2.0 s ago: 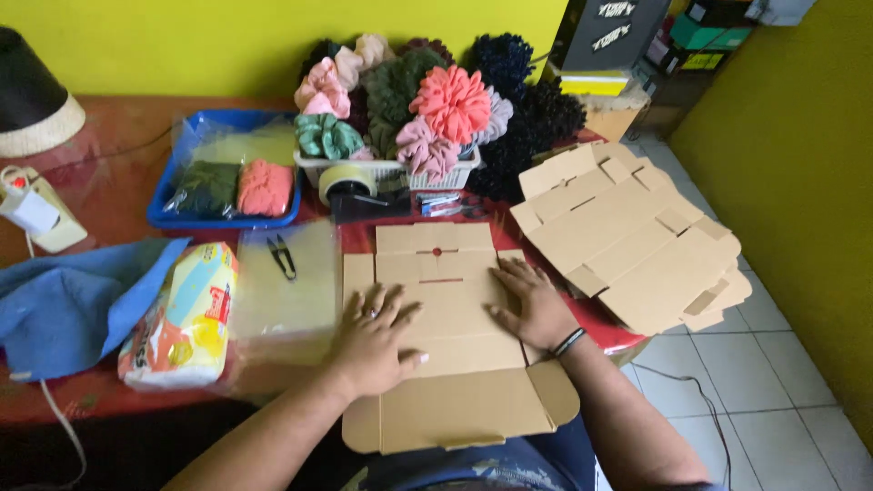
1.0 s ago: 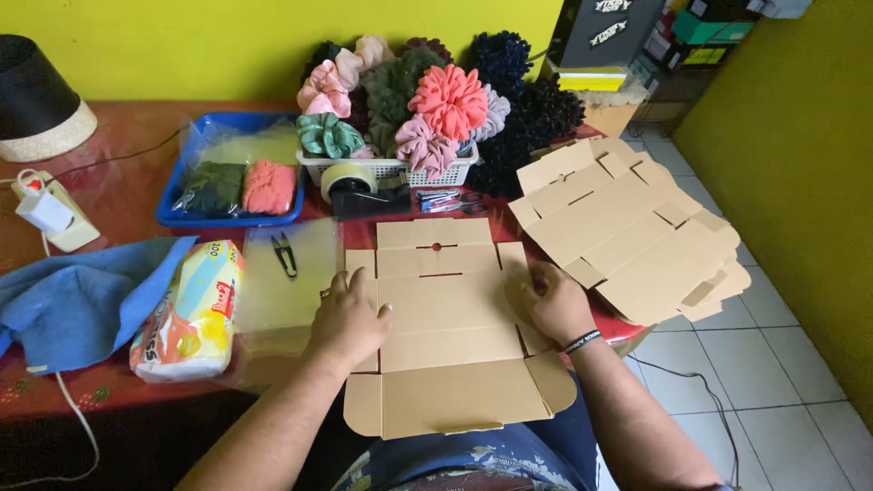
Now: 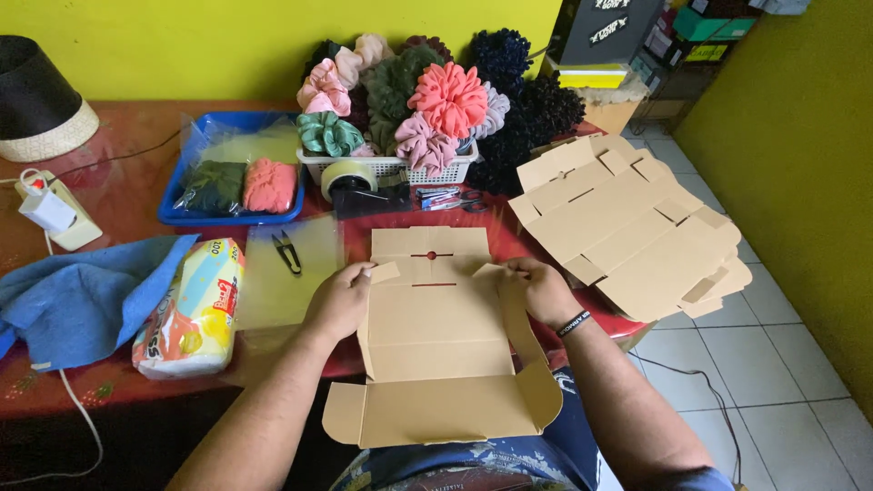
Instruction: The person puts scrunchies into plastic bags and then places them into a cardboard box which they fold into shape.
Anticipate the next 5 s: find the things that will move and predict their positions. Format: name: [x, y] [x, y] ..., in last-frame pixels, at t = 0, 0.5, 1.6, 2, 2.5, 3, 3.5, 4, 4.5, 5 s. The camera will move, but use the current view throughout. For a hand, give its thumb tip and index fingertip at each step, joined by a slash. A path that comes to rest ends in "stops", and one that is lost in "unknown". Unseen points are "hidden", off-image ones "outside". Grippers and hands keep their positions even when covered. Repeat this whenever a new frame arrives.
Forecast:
brown cardboard mailer box: [436, 334] [439, 340] [440, 355] [439, 357] [440, 359] [439, 357] [441, 354] [438, 328] [441, 329] [439, 317]
left hand: [368, 272]/[375, 267] [382, 277]/[383, 270] [383, 282]/[382, 270] [370, 278]/[386, 286] [394, 305]/[403, 279] [424, 304]/[419, 238] [392, 330]/[369, 269] [389, 307]/[365, 251] [394, 260]/[394, 226] [391, 246]/[385, 238]
right hand: [508, 273]/[503, 264] [487, 279]/[488, 271] [489, 282]/[482, 275] [494, 301]/[482, 279] [481, 296]/[474, 279] [448, 302]/[445, 239] [496, 300]/[505, 265] [496, 262]/[503, 239] [540, 257]/[524, 249] [532, 264]/[518, 257]

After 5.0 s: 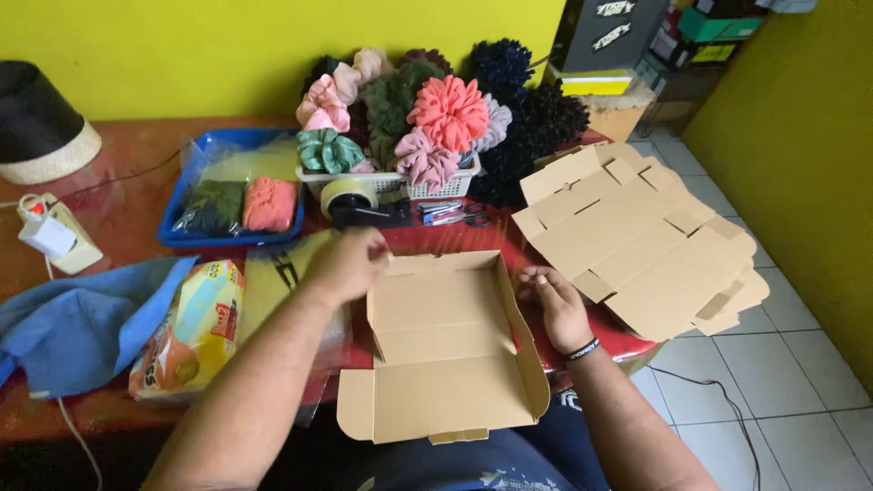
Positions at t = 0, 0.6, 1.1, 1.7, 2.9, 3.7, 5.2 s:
brown cardboard mailer box: [443, 345] [443, 345] [443, 345] [443, 345] [443, 345] [439, 334] [433, 312]
bagged dark green scrunchie: [214, 206] [214, 206] [226, 198] [215, 162] [468, 426] [422, 268] [395, 270]
left hand: [392, 264]/[386, 256] [223, 198]/[194, 177] [226, 219]/[208, 194] [211, 189]/[216, 174] [447, 442]/[452, 392] [363, 320]/[366, 285] [376, 334]/[378, 304]
right hand: [538, 278]/[524, 271] [538, 282]/[528, 278] [534, 284]/[526, 277] [555, 279]/[553, 268] [491, 428]/[480, 387] [442, 287]/[436, 265] [411, 299]/[394, 262]

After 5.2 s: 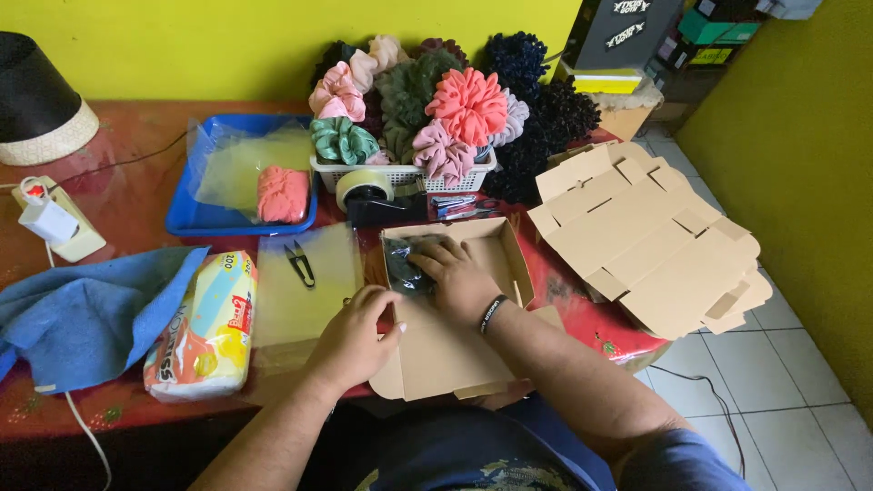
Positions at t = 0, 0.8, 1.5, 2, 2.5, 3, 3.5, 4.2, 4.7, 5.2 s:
bagged dark green scrunchie: [413, 263] [432, 260] stops
bagged coral pink scrunchie: [282, 194] [282, 194] [288, 193] [278, 186] [408, 251] [470, 368] [512, 456] [500, 454] [490, 421] [506, 272]
left hand: [397, 328]/[399, 298] [435, 282]/[438, 227] [284, 170]/[251, 183] [288, 191]/[260, 189] [396, 272]/[376, 264] [465, 388]/[471, 364] [507, 468]/[526, 430] [461, 412]/[467, 452] [480, 443]/[474, 396] [470, 293]/[455, 250]
right hand: [428, 293]/[411, 256] [514, 284]/[516, 239] [535, 264]/[528, 259] [535, 266]/[530, 261] [539, 286]/[548, 248] [515, 369]/[502, 355] [507, 411]/[495, 394] outside/[482, 422] [510, 452]/[504, 410] [539, 266]/[539, 230]

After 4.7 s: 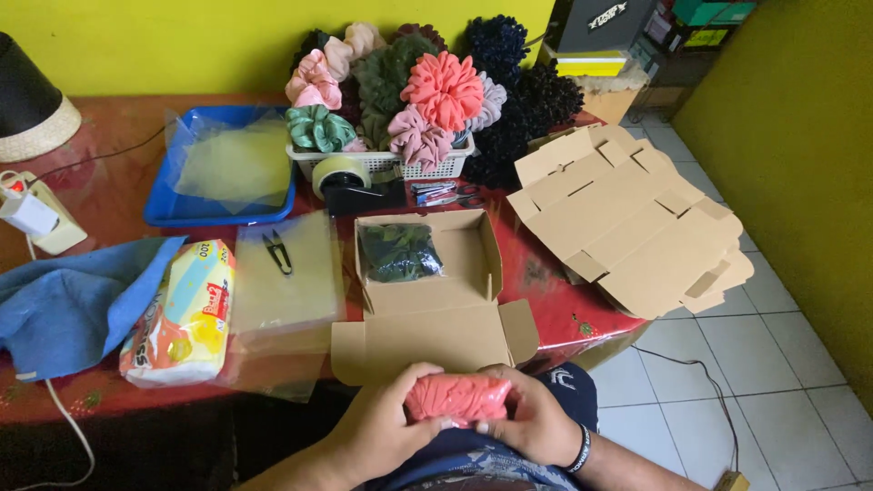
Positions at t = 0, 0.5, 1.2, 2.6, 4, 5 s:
bagged dark green scrunchie: [400, 251] [400, 251] [391, 250] [473, 317] stops
bagged coral pink scrunchie: [457, 400] [473, 252] [451, 244] stops
left hand: [446, 421]/[442, 376] [434, 273]/[421, 232] [407, 291]/[402, 255] [379, 305]/[370, 236] [393, 282]/[351, 213] [391, 212]/[386, 205]
right hand: [477, 429]/[473, 389] [505, 246]/[505, 210] [475, 250]/[476, 230] [486, 285]/[497, 250] [465, 234]/[474, 216] [506, 395]/[493, 381]

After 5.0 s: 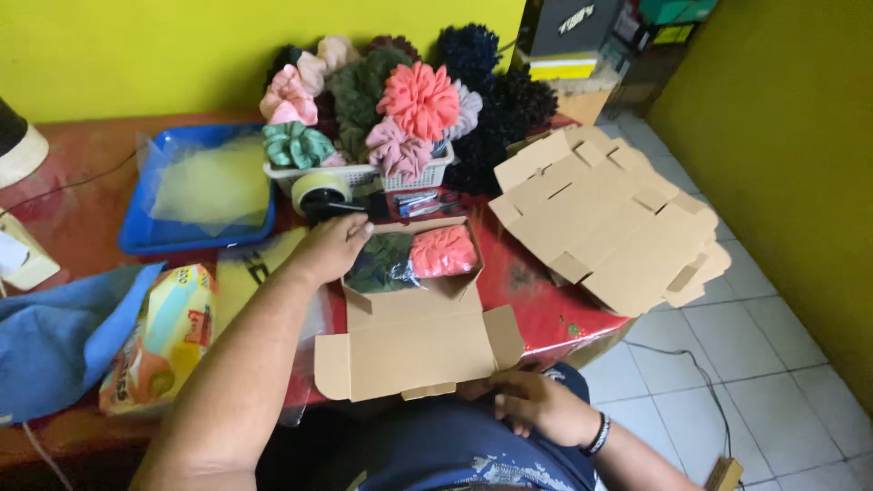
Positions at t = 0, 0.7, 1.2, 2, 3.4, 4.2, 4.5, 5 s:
brown cardboard mailer box: [416, 306] [449, 285] [449, 293] [424, 300] [429, 295] [434, 308] stops
left hand: [372, 225]/[367, 217] [400, 362]/[414, 345] [392, 234]/[382, 231] [347, 305]/[323, 257] [351, 311]/[359, 276] [371, 291]/[357, 284] [371, 295]/[349, 273] [351, 299]/[353, 271]
right hand: [497, 400]/[483, 387] [519, 274]/[499, 249] [475, 350]/[519, 278] [490, 294]/[488, 260] [490, 265]/[481, 254] [490, 282]/[491, 266] [488, 282]/[491, 277] [486, 273]/[480, 269]

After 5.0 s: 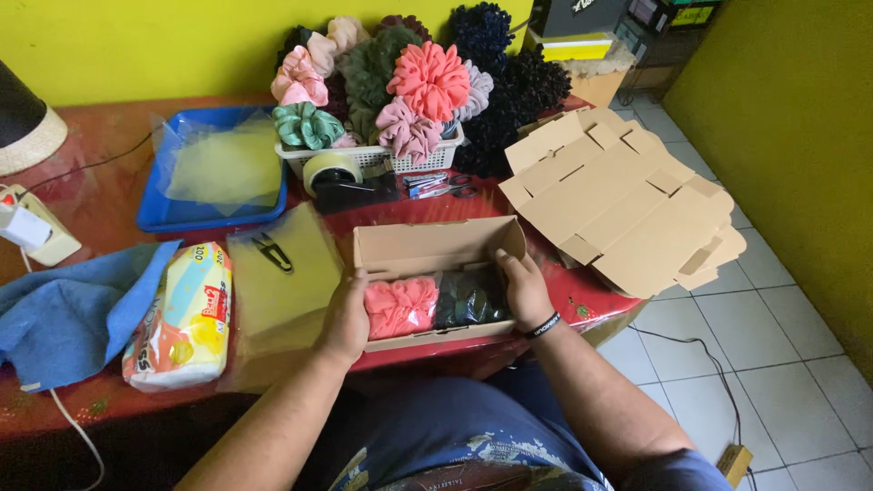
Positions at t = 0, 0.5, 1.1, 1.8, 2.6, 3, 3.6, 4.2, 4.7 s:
brown cardboard mailer box: [438, 284] [434, 284] [436, 262] stops
left hand: [362, 276]/[364, 249] [350, 262]/[356, 252] [370, 239]/[378, 241] [353, 252]/[355, 229] [368, 273]/[370, 247] [412, 292]/[414, 272] [419, 293]/[419, 284] [411, 294]/[416, 288] [415, 300]/[418, 288]
right hand: [496, 253]/[489, 250] [507, 252]/[488, 243] [506, 230]/[492, 223] [503, 237]/[491, 207] [504, 251]/[490, 227] [505, 258]/[486, 235] [467, 291]/[470, 280] stops

